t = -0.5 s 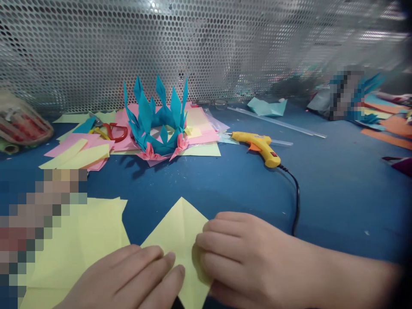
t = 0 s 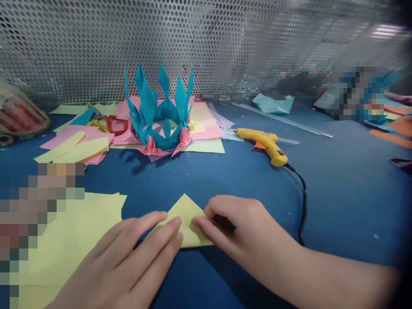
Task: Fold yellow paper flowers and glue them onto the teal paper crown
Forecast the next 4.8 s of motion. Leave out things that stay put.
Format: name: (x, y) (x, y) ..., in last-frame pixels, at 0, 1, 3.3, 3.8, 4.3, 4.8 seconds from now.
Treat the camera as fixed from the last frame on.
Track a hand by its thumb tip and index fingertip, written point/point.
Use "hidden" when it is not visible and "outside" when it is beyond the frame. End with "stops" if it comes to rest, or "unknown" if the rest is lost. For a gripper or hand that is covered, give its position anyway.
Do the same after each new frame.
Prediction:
yellow origami paper square: (185, 227) (186, 224) (186, 226) (184, 225) (182, 229) (183, 236)
left hand: (144, 257)/(180, 242) (172, 289)/(187, 239) unknown
right hand: (198, 218)/(217, 235) (197, 215)/(184, 215) (226, 220)/(243, 247) (204, 251)/(192, 244) (209, 269)/(193, 223) (189, 240)/(185, 228)

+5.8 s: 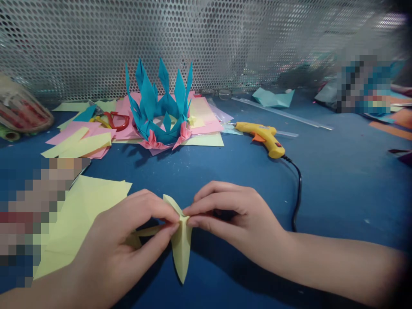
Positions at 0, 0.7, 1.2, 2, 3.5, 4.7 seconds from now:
yellow origami paper square: (182, 230) (181, 231) (183, 233) (187, 231) (185, 220) (182, 219)
left hand: (167, 216)/(178, 229) (172, 210)/(176, 226) (173, 215)/(177, 231) (176, 220)/(185, 219) (184, 218)/(185, 228) (175, 218)/(171, 245)
right hand: (188, 218)/(181, 220) (189, 219)/(182, 221) (187, 224)/(185, 226) (193, 220)/(189, 225) (187, 217)/(192, 211) (182, 221)/(194, 231)

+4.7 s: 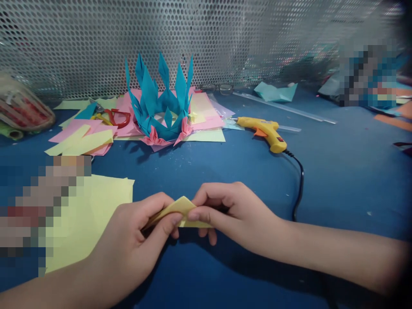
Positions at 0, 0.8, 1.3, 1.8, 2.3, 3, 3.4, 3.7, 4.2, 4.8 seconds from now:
yellow origami paper square: (184, 212) (203, 219) (202, 207) (200, 225) (206, 222) (197, 221) (194, 222) (200, 232) stops
left hand: (177, 212)/(173, 237) (182, 216)/(176, 256) (176, 202)/(175, 236) (167, 228)/(164, 256) (175, 243)/(206, 226) (168, 251)/(209, 237) (171, 266)/(207, 236) (176, 257)/(201, 231) (184, 262)/(196, 240) (190, 262)/(200, 243)
right hand: (184, 214)/(196, 223) (197, 193)/(207, 217) (195, 193)/(183, 199) (196, 202)/(185, 189) (222, 204)/(207, 218) (225, 228)/(211, 224) (216, 222)/(212, 232) (218, 227)/(207, 227) (223, 236)/(214, 233) (193, 210)/(189, 218)

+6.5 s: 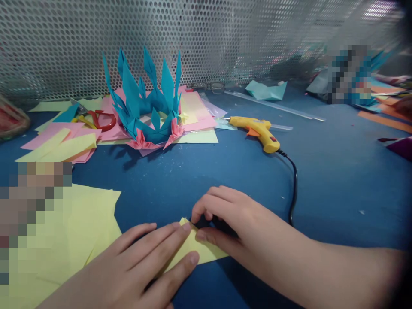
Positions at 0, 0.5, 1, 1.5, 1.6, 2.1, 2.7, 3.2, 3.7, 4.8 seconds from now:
yellow origami paper square: (192, 246) (191, 246) (190, 247) (183, 249) (183, 249) (190, 242) (181, 224) (178, 210) (175, 212) (183, 220)
left hand: (174, 278)/(193, 259) (165, 280)/(192, 258) (163, 275)/(191, 258) (174, 271)/(190, 260) (175, 271)/(190, 261) (170, 275)/(193, 247) (163, 258)/(172, 221) (172, 280)/(187, 235) (166, 281)/(183, 238) (153, 258)/(183, 241)
right hand: (202, 226)/(197, 230) (196, 225)/(189, 232) (205, 229)/(187, 233) (208, 238)/(200, 251) (209, 245)/(204, 261) (187, 292)/(208, 260) (187, 270)/(191, 248) (203, 198)/(198, 206) (203, 204)/(184, 205) (200, 226)/(177, 229)

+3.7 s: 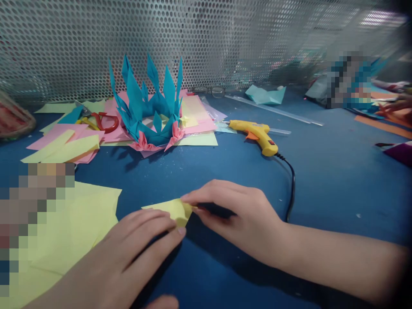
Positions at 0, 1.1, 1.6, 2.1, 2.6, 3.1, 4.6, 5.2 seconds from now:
yellow origami paper square: (175, 212) (183, 220) (183, 223) (183, 224) (182, 222) (183, 223) stops
left hand: (165, 278)/(183, 237) (153, 256)/(182, 241) (156, 251)/(179, 248) (156, 261)/(179, 250) (154, 260)/(178, 247) (153, 263)/(179, 247) (160, 260)/(181, 225) (161, 261)/(183, 228)
right hand: (202, 205)/(184, 205) (199, 226)/(176, 228) (199, 223)/(193, 228) (202, 236)/(184, 228) (202, 231)/(183, 224) (202, 235)/(183, 225) (193, 228)/(186, 223) (193, 227)/(177, 217)

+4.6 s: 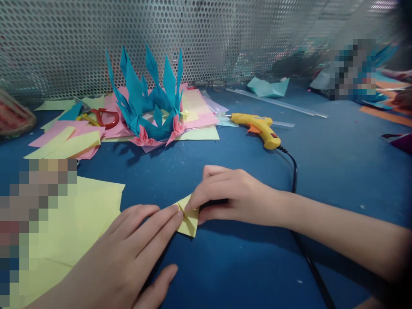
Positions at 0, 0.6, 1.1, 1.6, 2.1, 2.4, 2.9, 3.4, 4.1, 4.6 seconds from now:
left hand: (163, 251)/(183, 217) (164, 252)/(186, 220) (164, 252)/(186, 220) (164, 252)/(185, 221) (164, 251)/(185, 220) (163, 248)/(187, 221) (163, 248)/(191, 221) (162, 246)/(189, 220) (163, 250)/(188, 218) (159, 251)/(191, 225)
right hand: (195, 220)/(189, 215) (195, 219)/(179, 209) (195, 220)/(182, 210) (194, 221)/(180, 210) (194, 221)/(180, 210) (194, 221)/(179, 213) (193, 222)/(180, 212) (191, 227)/(178, 212) (187, 205)/(188, 208) (188, 201)/(188, 207)

